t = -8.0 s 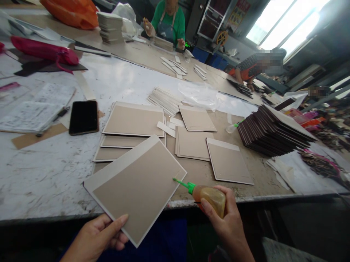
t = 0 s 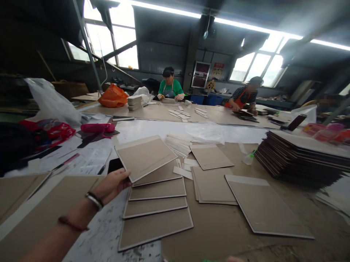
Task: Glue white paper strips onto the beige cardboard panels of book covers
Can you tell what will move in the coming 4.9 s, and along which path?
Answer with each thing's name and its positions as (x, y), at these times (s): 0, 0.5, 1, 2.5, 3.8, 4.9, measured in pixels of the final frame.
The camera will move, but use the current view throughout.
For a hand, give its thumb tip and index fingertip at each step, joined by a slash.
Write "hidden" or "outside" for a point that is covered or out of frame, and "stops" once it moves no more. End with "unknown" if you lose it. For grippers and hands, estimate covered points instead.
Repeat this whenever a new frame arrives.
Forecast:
glue bottle with green nozzle: hidden hidden (214, 245) (175, 194) (202, 197) (169, 213)
left hand: (135, 172)/(135, 173) (138, 174)/(134, 169) (145, 231)/(145, 204) (143, 229)/(143, 205) (145, 229)/(144, 205) (126, 236)/(128, 218)

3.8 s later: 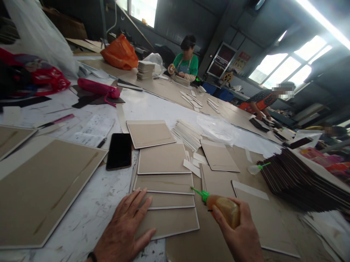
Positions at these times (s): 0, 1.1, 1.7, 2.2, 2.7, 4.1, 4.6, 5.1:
glue bottle with green nozzle: (223, 209) (188, 220) (221, 227) (223, 232) (170, 256) hidden hidden (181, 176)
left hand: (150, 223)/(153, 199) (130, 230)/(134, 211) (132, 233)/(135, 211) (131, 234)/(134, 213) (112, 255)/(123, 242) (117, 261)/(126, 246) (142, 149)/(142, 145) (136, 180)/(143, 174)
right hand: (217, 205)/(227, 201) (182, 217)/(194, 207) (216, 222)/(225, 215) (217, 228)/(228, 221) (163, 258)/(179, 236) unknown

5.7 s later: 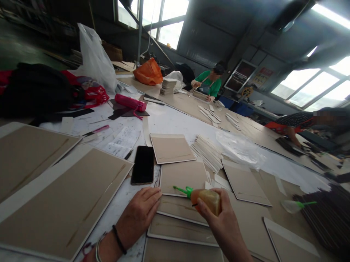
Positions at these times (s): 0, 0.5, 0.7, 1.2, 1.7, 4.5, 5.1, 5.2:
glue bottle with green nozzle: (206, 201) (229, 208) (235, 211) (242, 212) (203, 208) outside outside outside
white paper strip: (212, 192) (212, 192) (212, 192) (213, 189) (176, 181) outside outside outside
left hand: (158, 202)/(165, 194) (159, 205)/(164, 195) (159, 206)/(164, 195) (160, 207)/(163, 195) (159, 208)/(164, 196) outside outside outside
right hand: (201, 198)/(209, 194) (225, 206)/(232, 202) (231, 208)/(238, 205) (237, 208)/(247, 207) (213, 203)/(208, 199) outside outside outside

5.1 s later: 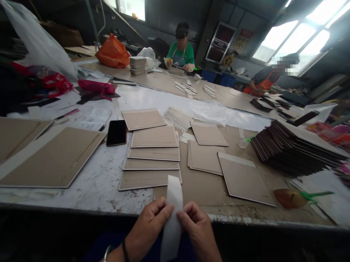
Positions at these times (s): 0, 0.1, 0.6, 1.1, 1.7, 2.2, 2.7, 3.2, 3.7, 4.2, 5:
white paper strip: (173, 217) (167, 218) (157, 211) (152, 212) (173, 185) (151, 193) (131, 201) (153, 174) (136, 205) (146, 180) (150, 177)
white paper strip: hidden hidden hidden hidden (116, 213) (86, 224) (80, 215) (113, 187) (125, 180) (105, 177) (134, 168)
left hand: (176, 204)/(171, 216) (171, 205)/(167, 216) (156, 207)/(154, 219) (150, 209)/(145, 223) (123, 190)/(126, 197) (97, 193)/(104, 195) (106, 186)/(103, 196) (121, 183)/(119, 186) (131, 196)/(137, 197) (116, 179)/(115, 182) (132, 171)/(125, 175)
right hand: (179, 211)/(182, 218) (174, 209)/(178, 219) (164, 208)/(166, 219) (162, 205)/(162, 216) (174, 185)/(176, 192) (153, 187)/(155, 191) (143, 200)/(142, 203) (168, 177)/(171, 184) (157, 201)/(153, 204) (163, 174)/(168, 178) (172, 172)/(176, 174)

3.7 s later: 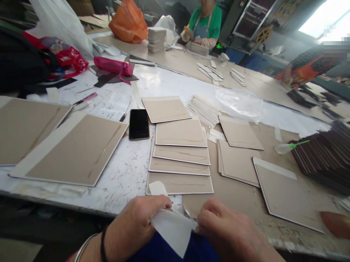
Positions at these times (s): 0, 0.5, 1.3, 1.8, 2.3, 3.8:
white paper strip: (175, 229) (185, 197) (180, 183) (180, 182) (181, 181) (180, 185)
white paper strip: (157, 191) (136, 188) (161, 170) (160, 169) (161, 164) (159, 172)
left hand: (167, 214)/(174, 215) (149, 192)/(147, 192) (161, 175)/(152, 178) (160, 174)/(152, 176) (161, 173)/(153, 175) (160, 177)/(154, 178)
right hand: (200, 228)/(198, 234) (208, 194)/(210, 196) (205, 180)/(209, 183) (204, 179)/(208, 182) (206, 180)/(210, 182) (204, 182)/(208, 185)

